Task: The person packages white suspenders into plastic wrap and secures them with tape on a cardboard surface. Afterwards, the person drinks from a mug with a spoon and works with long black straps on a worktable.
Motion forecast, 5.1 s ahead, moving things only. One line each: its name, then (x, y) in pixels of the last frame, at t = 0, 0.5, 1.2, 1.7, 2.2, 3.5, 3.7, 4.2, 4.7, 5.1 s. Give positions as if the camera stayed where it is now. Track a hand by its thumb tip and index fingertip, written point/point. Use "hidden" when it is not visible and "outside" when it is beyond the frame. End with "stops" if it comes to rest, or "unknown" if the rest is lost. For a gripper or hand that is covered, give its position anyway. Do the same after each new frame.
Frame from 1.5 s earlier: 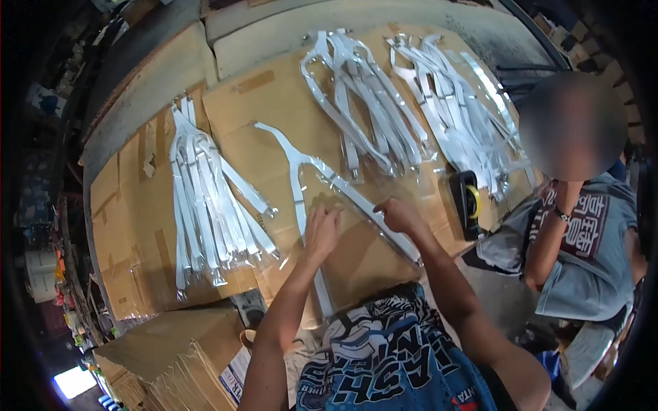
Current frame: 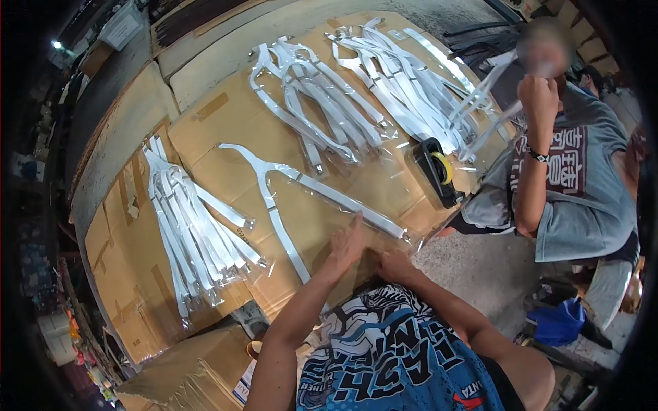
left hand: (360, 237)/(357, 212) (302, 213)/(298, 204) (253, 175)/(252, 168) stops
right hand: (377, 266)/(371, 250) (372, 228)/(372, 221) (265, 163)/(259, 162) (265, 168)/(265, 169) (263, 167)/(262, 166) (263, 163)/(257, 160) (261, 167)/(258, 167) (259, 163)/(258, 161) (262, 167)/(262, 166) (261, 169)/(260, 167)

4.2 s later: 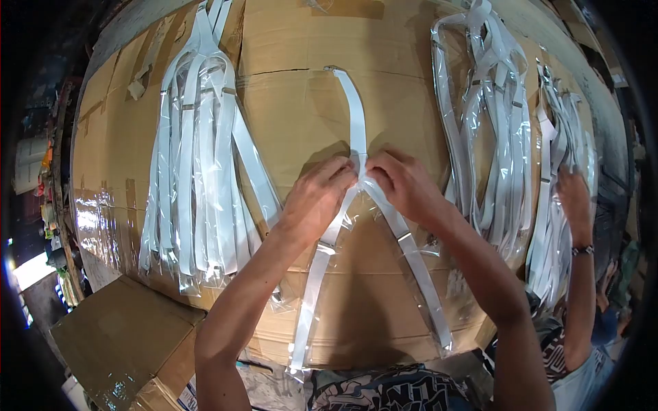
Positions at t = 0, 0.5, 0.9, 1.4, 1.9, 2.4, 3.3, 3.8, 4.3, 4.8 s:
left hand: (347, 182)/(352, 176) (345, 183)/(351, 178) (347, 184)/(352, 179) (350, 183)/(353, 178) (349, 184)/(355, 178) (348, 188)/(351, 178) (354, 190)/(353, 171) (356, 185)/(338, 155) (361, 209)/(360, 188) (369, 218)/(361, 189)
right hand: (374, 173)/(374, 168) (372, 179)/(371, 174) (369, 183)/(368, 178) (376, 188)/(364, 178) (379, 196)/(374, 171) (377, 176)/(373, 153) (374, 174)/(376, 162) (360, 179)/(373, 162) (365, 174)/(368, 163) (358, 178)/(360, 166)

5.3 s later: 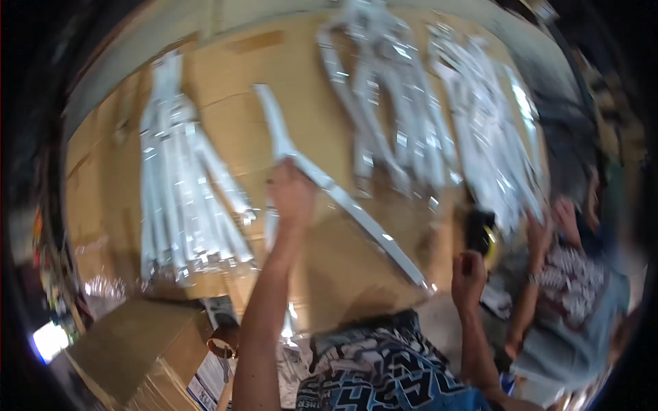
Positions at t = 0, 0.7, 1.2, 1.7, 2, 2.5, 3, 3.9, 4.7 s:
piece of clear tape: hidden (481, 274) (482, 286) (461, 308) (349, 196) (279, 147) (281, 148) (286, 151) hidden
left hand: (302, 177)/(289, 161) (303, 178)/(293, 158) (304, 179)/(293, 159) (305, 180)/(289, 159) (305, 180)/(288, 158) (305, 180)/(286, 160) (304, 180)/(285, 160) (300, 177)/(279, 153) (287, 176)/(278, 160)
right hand: (458, 257)/(461, 257) (485, 274)/(480, 277) (485, 287)/(482, 292) (459, 310)/(457, 310) (355, 211)/(350, 197) (286, 153)/(280, 139) (287, 152)/(280, 139) (286, 155)/(302, 135) (295, 150)/(306, 143)

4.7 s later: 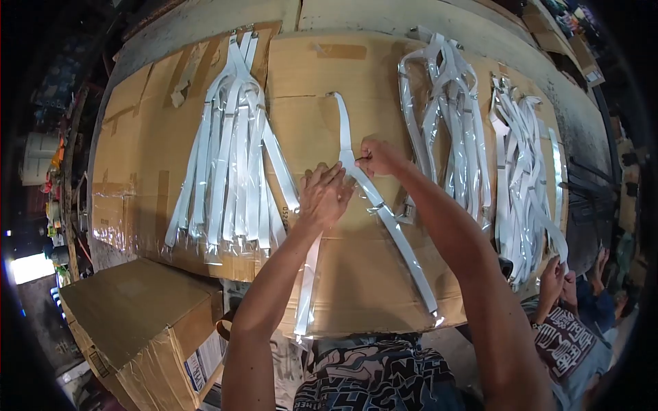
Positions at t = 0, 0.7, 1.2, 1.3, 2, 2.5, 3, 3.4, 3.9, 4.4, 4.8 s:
white suspenders in clear plastic wrap: (349, 164) (356, 177) (367, 184) (368, 181) (339, 86) hidden hidden outside (212, 38) (237, 74) (237, 74)
left hand: (348, 187)/(342, 171) (355, 181)/(353, 176) (355, 287)/(361, 256) (357, 328)/(365, 295) unknown
right hand: (356, 164)/(368, 160) (358, 177)/(365, 177) (383, 269)/(385, 249) (387, 336)/(389, 306) unknown

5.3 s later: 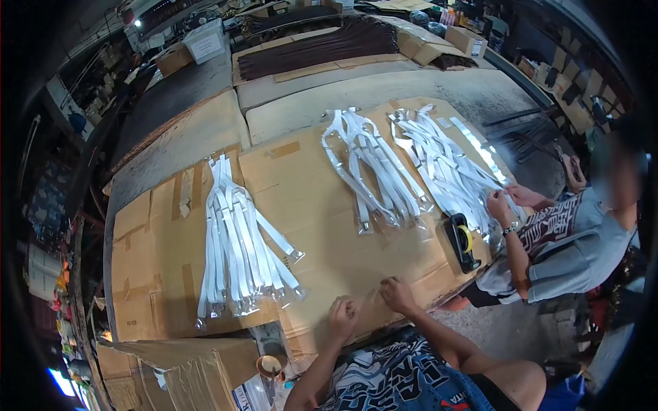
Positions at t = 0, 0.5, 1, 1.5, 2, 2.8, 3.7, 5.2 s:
white suspenders in clear plastic wrap: hidden (359, 129) (359, 129) (351, 129) (371, 103) (379, 172) (481, 353) (312, 188)
left hand: (358, 309)/(352, 302) (357, 301)/(348, 300) (348, 282)/(342, 281) (347, 280)/(342, 278) (381, 114)/(347, 100) (371, 185)/(390, 158) (439, 378)/(436, 347) (333, 307)/(320, 306)
right hand: (383, 291)/(384, 283) (380, 177)/(381, 177) (361, 130)/(365, 129) (345, 126)/(350, 125) (368, 90)/(369, 89) (399, 182)/(401, 128) (478, 370)/(516, 373) (387, 287)/(391, 269)

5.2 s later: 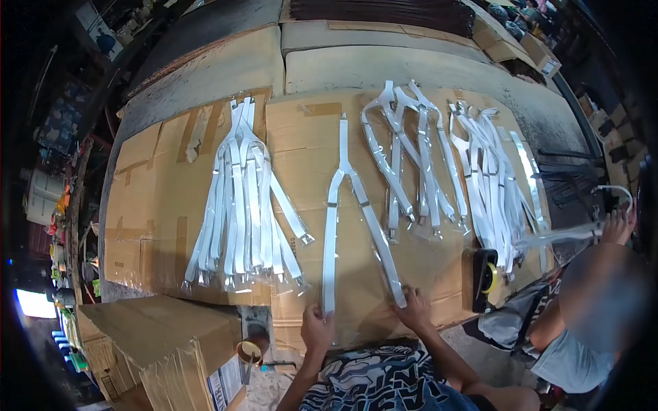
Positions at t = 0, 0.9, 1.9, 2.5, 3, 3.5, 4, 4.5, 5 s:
white suspenders in clear plastic wrap: (344, 167) (349, 208) stops
left hand: (333, 312)/(318, 307) (321, 331)/(309, 319) (341, 214)/(344, 208) (342, 217)/(342, 211) (338, 215)/(339, 211) (339, 211)/(340, 208) (346, 211)/(346, 211) stops
right hand: (395, 305)/(406, 287) (421, 314)/(432, 297) (357, 214)/(355, 211) (357, 212)/(355, 211) (357, 213)/(356, 213) (355, 211)/(355, 210) stops

